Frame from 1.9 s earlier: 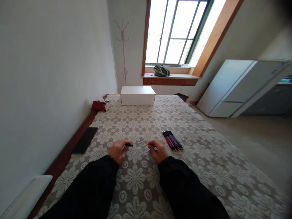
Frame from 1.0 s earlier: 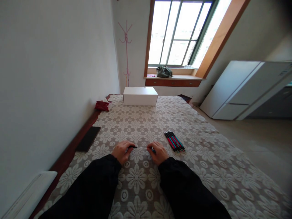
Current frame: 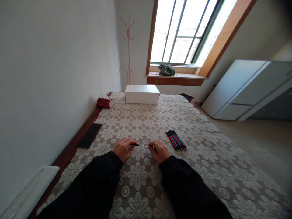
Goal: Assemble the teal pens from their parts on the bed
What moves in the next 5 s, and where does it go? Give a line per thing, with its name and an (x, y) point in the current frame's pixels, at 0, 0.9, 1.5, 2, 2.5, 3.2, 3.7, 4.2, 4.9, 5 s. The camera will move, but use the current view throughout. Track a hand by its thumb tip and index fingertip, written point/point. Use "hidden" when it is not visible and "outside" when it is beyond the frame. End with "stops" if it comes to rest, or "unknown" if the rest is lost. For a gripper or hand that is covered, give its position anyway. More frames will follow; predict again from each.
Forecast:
teal pen barrel: (155, 150) (155, 149) (155, 150) (155, 150) (155, 150) (155, 151) (154, 152) (156, 148) (150, 150) (148, 151)
black pen grip tip: (135, 145) (135, 144) (135, 144) (134, 144) (135, 145) (138, 150) (137, 148) (136, 147) (138, 150) (138, 150)
left hand: (134, 146)/(137, 145) (134, 146)/(137, 145) (134, 147)/(137, 145) (133, 146)/(136, 145) (134, 147)/(137, 146) (138, 151)/(140, 150) (137, 151)/(139, 150) (135, 149)/(138, 148) (138, 152)/(139, 150) (138, 152)/(140, 151)
right hand: (150, 146)/(149, 149) (150, 146)/(149, 148) (150, 146)/(150, 148) (151, 146)/(150, 149) (150, 147)/(149, 149) (145, 152)/(145, 150) (147, 150)/(148, 152) (155, 149)/(154, 149) (148, 151)/(146, 151) (147, 152)/(145, 152)

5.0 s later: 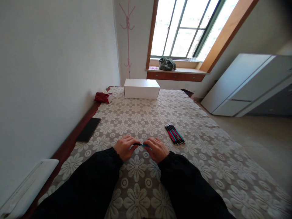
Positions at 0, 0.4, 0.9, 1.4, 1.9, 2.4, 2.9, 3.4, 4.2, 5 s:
left hand: (137, 146)/(139, 145) (139, 147)/(140, 147) (138, 146)/(140, 145) (139, 147)/(140, 147) (138, 147)/(140, 146) (138, 147)/(140, 147) (138, 146)/(139, 146) (136, 143)/(138, 143) (134, 141)/(136, 142) (135, 139)/(134, 138)
right hand: (145, 146)/(143, 147) (145, 146)/(143, 146) (145, 146)/(144, 146) (144, 147)/(143, 147) (143, 148)/(143, 144) (144, 147)/(144, 148) (144, 147)/(145, 147) (145, 145)/(145, 143) (150, 142)/(150, 145) (150, 142)/(150, 144)

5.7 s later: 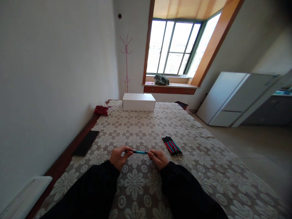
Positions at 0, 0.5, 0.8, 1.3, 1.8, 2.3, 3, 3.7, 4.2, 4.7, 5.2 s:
teal pen barrel: (142, 152) (143, 152) (143, 152) (143, 152) (141, 153) (153, 147) (162, 145) hidden hidden hidden hidden
black pen grip tip: (134, 151) (134, 152) (134, 153) (135, 152) (134, 152) (147, 142) (159, 140) hidden hidden hidden hidden
bunch of red and teal pens: (172, 146) (172, 146) (172, 146) (172, 146) (172, 146) (172, 146) (172, 146) (164, 142) (162, 142) (153, 138) (132, 145)
left hand: (132, 153)/(133, 152) (130, 148)/(131, 160) (132, 152)/(131, 158) (133, 153)/(133, 156) (130, 149)/(130, 147) (94, 140)/(88, 135) (115, 146)/(115, 138) (129, 156)/(131, 147) (129, 156)/(131, 146) (131, 154)/(133, 146) (133, 156)/(132, 142)
right hand: (147, 152)/(151, 161) (148, 153)/(148, 154) (148, 154)/(149, 156) (148, 152)/(147, 152) (147, 155)/(148, 158) (157, 151)/(156, 151) (164, 148)/(165, 150) (163, 145)/(166, 140) (165, 146)/(165, 138) (153, 140)/(153, 133) (134, 150)/(133, 144)

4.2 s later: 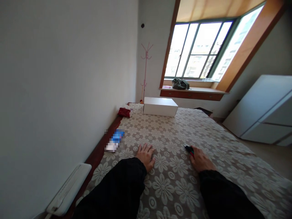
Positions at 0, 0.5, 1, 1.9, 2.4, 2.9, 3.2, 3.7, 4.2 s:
bunch of red and teal pens: (189, 150) (182, 145) (163, 149) (154, 148) (134, 139) (135, 141) (135, 145) stops
left hand: (155, 159)/(155, 150) (157, 158)/(158, 150) (161, 160)/(158, 146) (156, 154)/(153, 153) (133, 144)/(131, 136) (135, 147)/(129, 143) (134, 146)/(130, 146) (135, 143)/(130, 146) (159, 160)/(154, 160)
right hand: (192, 155)/(191, 147) (180, 147)/(179, 140) (160, 154)/(159, 148) (156, 160)/(155, 149) (156, 161)/(153, 152) (155, 162)/(152, 154) (155, 162)/(151, 156) (154, 162)/(151, 155) (157, 155)/(154, 156)

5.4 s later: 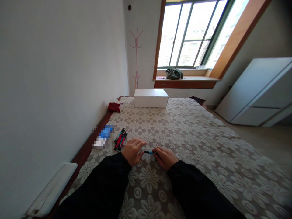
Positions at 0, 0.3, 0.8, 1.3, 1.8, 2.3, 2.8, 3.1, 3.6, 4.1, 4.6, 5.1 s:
bunch of red and teal pens: (120, 139) (120, 139) (120, 139) (112, 139) (123, 138) (124, 138) (122, 142) stops
teal pen barrel: (151, 153) (151, 157) (151, 154) (152, 154) (152, 154) (154, 153) (152, 159) (151, 159) (150, 157) stops
left hand: (142, 153)/(147, 145) (147, 159)/(147, 158) (143, 155)/(141, 142) (130, 145)/(132, 138) (127, 142)/(124, 135) (127, 142)/(125, 134) (147, 160)/(146, 158) (146, 159)/(147, 159) (145, 156)/(144, 161) (149, 157)/(148, 159) (149, 160)/(148, 157) (147, 154)/(144, 161)
right hand: (154, 154)/(152, 154) (153, 158)/(151, 159) (154, 156)/(154, 158) (154, 155)/(154, 157) (154, 156)/(153, 157) (156, 155)/(154, 155) (154, 159)/(153, 160) (153, 160)/(154, 161) (152, 159)/(152, 160) stops

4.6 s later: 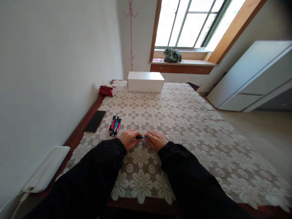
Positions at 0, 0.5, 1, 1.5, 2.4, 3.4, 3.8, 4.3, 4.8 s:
teal pen barrel: (144, 138) (144, 137) (144, 138) (148, 135) (154, 131) (157, 128) (156, 124) stops
thin white pen refill: hidden hidden hidden (143, 135) (146, 137) (148, 140) (144, 138) (144, 135) (148, 137)
left hand: (142, 140)/(141, 138) (140, 135)/(138, 141) (141, 139)/(140, 138) (139, 136)/(138, 136) (139, 137)/(141, 137) (140, 138)/(143, 138) (140, 138)/(143, 138) (136, 136)/(140, 134) (139, 139)/(139, 139)
right hand: (145, 138)/(145, 139) (145, 138)/(144, 138) (145, 138)/(144, 138) (147, 136)/(145, 136) (154, 131)/(151, 131) (158, 132)/(152, 130) (147, 137)/(146, 137) (152, 136)/(150, 135) (155, 138)/(153, 137)

